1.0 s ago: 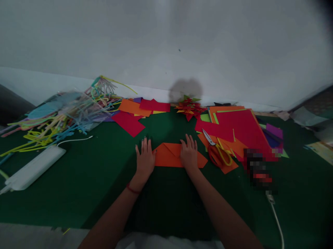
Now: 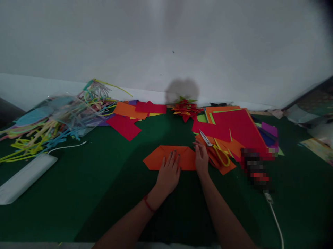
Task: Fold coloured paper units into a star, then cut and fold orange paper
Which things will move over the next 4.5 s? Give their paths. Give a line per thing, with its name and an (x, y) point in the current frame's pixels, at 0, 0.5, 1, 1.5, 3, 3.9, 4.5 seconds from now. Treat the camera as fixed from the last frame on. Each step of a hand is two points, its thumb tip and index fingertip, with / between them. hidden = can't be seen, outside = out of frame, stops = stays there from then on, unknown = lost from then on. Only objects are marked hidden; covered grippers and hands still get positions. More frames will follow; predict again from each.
folded orange paper: (174, 158) (176, 164) (178, 157) (180, 156) (175, 162) stops
left hand: (180, 167)/(180, 155) (174, 171)/(185, 163) (174, 169)/(180, 161) (170, 175)/(174, 161) (171, 163)/(172, 152) (167, 176)/(170, 172) (168, 172)/(171, 172)
right hand: (197, 147)/(193, 144) (191, 148)/(190, 148) (187, 150)/(186, 151) (188, 158)/(185, 157) (178, 166)/(177, 154) (184, 180)/(178, 170) (186, 174)/(183, 173)

